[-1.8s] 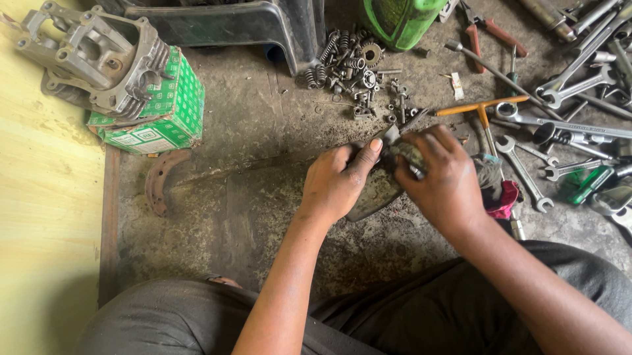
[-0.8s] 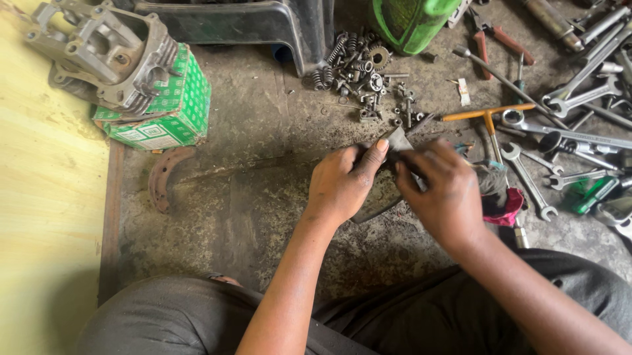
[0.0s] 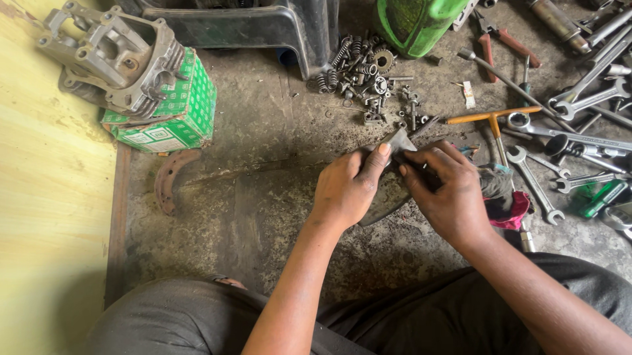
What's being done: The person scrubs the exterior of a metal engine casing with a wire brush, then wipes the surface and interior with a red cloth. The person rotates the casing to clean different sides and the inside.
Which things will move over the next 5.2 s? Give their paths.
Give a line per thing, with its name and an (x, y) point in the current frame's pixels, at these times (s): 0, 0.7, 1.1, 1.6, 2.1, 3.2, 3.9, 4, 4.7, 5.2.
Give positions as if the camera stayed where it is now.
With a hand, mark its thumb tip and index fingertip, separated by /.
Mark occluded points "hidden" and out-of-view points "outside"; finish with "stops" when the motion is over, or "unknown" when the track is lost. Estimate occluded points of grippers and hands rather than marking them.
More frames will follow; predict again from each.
silver metal engine cover: (387, 186) (390, 177) (386, 185) (389, 184) (384, 181) (386, 171) (360, 178) (344, 183) (370, 178) (345, 173)
small flat scraper: (418, 168) (422, 158) (413, 161) (410, 165) (410, 155) (413, 163) (430, 151) (433, 149) (447, 139) (438, 134)
left hand: (384, 146)/(375, 176) (397, 158)/(384, 189) (381, 150)/(366, 188) (381, 154)/(374, 187) (371, 146)/(368, 174) (391, 154)/(382, 169) (339, 134)/(331, 179) (343, 126)/(329, 171) (320, 129)/(333, 160) (277, 136)/(283, 149)
right hand: (404, 173)/(410, 159) (412, 156)/(415, 149) (404, 167)/(409, 157) (402, 168)/(407, 156) (401, 161)/(404, 151) (405, 165)/(405, 156) (446, 126)/(440, 122) (434, 140)/(427, 124) (435, 140)/(435, 137) (437, 147)/(435, 131)

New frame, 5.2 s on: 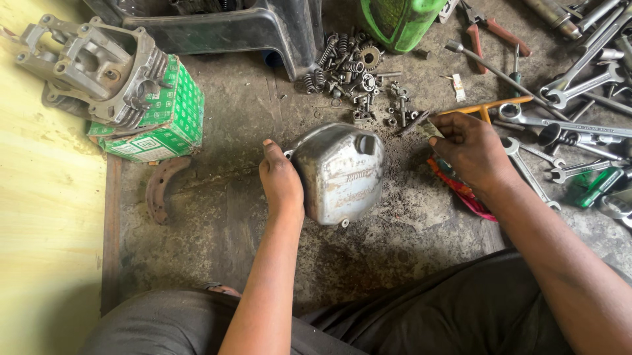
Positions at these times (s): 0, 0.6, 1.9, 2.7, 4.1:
small flat scraper: (431, 130) (413, 128) (412, 163) (390, 184) (387, 177)
left hand: (267, 141)/(275, 153) (257, 146)/(283, 147) (263, 145)/(291, 159) (269, 142)/(294, 157) (270, 145)/(297, 158)
right hand: (430, 144)/(428, 127) (412, 121)/(408, 120) (422, 167)/(415, 169) (390, 187)/(394, 197) (389, 186)/(393, 194)

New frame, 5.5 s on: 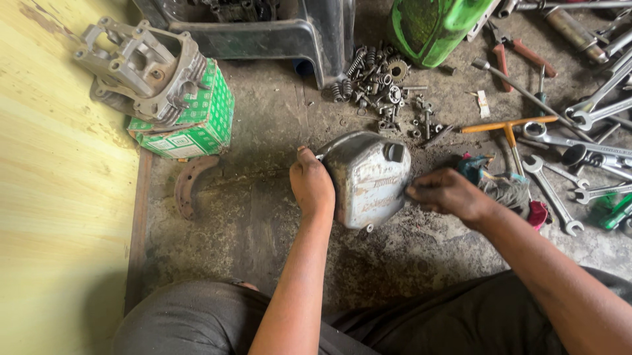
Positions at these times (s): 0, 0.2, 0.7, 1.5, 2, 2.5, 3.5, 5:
small flat scraper: (409, 189) (408, 186) (455, 138) (407, 187) (411, 175) (409, 182) (409, 176) (407, 183)
right hand: (410, 190)/(410, 203) (408, 193)/(405, 203) (465, 142)/(457, 139) (413, 195)/(413, 190) (415, 187)/(416, 185) (414, 189)/(413, 188) (411, 186)/(414, 187) (408, 191)/(412, 189)

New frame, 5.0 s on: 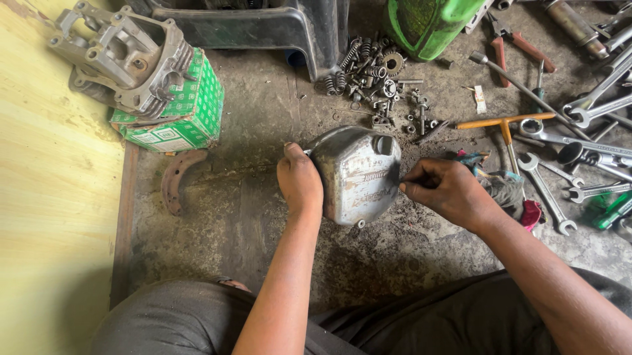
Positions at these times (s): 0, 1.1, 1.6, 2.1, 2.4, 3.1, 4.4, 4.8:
silver metal engine cover: (355, 176) (358, 179) (358, 178) (356, 178) (357, 178) (341, 177) stops
small flat scraper: (402, 182) (401, 186) (403, 184) (524, 127) (412, 175) (385, 174) (392, 172) (391, 173)
left hand: (289, 143)/(312, 162) (291, 142)/(314, 166) (292, 143)/(314, 170) (290, 141)/(312, 167) (289, 143)/(311, 166) (273, 153)/(303, 163) stops
right hand: (403, 191)/(406, 188) (406, 194)/(410, 193) (406, 195)/(409, 194) (535, 117)/(528, 115) (421, 184)/(419, 180) (403, 172)/(395, 164) (396, 176)/(401, 185) (395, 172)/(409, 183)

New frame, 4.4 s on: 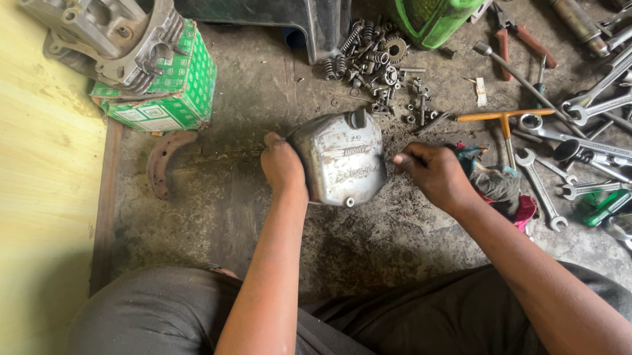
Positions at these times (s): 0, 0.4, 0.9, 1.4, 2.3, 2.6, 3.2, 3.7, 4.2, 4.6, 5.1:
silver metal engine cover: (339, 159) (340, 160) (344, 160) (343, 160) (337, 162) (339, 162) (360, 153) (363, 157) (369, 159) stops
small flat scraper: (392, 160) (392, 160) (398, 157) (401, 152) (395, 157) (394, 172) (403, 150) (379, 166) (388, 160) (390, 157) (383, 187)
left hand: (271, 137)/(298, 145) (272, 134)/(300, 144) (273, 133)/(300, 141) (273, 135)/(297, 143) (269, 134)/(291, 142) (269, 133)/(293, 143) (304, 112)/(319, 127) (308, 113)/(330, 141) (316, 119)/(328, 150) (331, 118)/(342, 152) (321, 117)/(341, 143)
right hand: (396, 163)/(401, 173) (396, 159)/(408, 171) (401, 158)/(413, 173) (403, 154)/(412, 170) (402, 158)/(398, 160) (397, 165)/(397, 171) (410, 152)/(407, 142) (385, 174)/(395, 169) (384, 171)/(397, 174) (390, 170)/(404, 171) (385, 178)/(396, 181)

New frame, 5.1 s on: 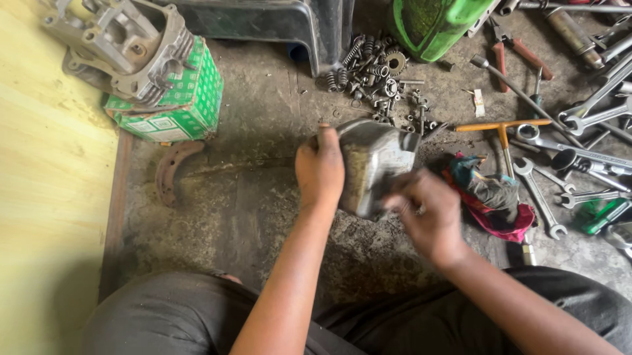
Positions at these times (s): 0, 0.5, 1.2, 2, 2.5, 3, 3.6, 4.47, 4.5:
silver metal engine cover: (374, 167) (372, 164) (391, 178) (404, 190) (405, 195) (406, 195) (407, 199) (417, 211) (416, 206)
small flat scraper: (385, 195) (375, 197) (449, 158) (459, 162) (426, 171) (429, 178) (425, 174) hidden hidden
left hand: (326, 127)/(345, 152) (322, 126)/(341, 150) (361, 126)/(368, 159) (406, 150)/(393, 184) (412, 157)/(399, 175) (413, 158)/(398, 187) (415, 161)/(396, 191) (418, 157)/(402, 188) (425, 163)/(408, 192)
right hand: (387, 186)/(398, 189) (372, 195)/(389, 193) (455, 149)/(459, 151) (450, 176)/(446, 163) (451, 169)/(431, 163) (452, 176)/(437, 170) (455, 177)/(439, 165) (453, 173)/(436, 166) (450, 173)/(435, 166)

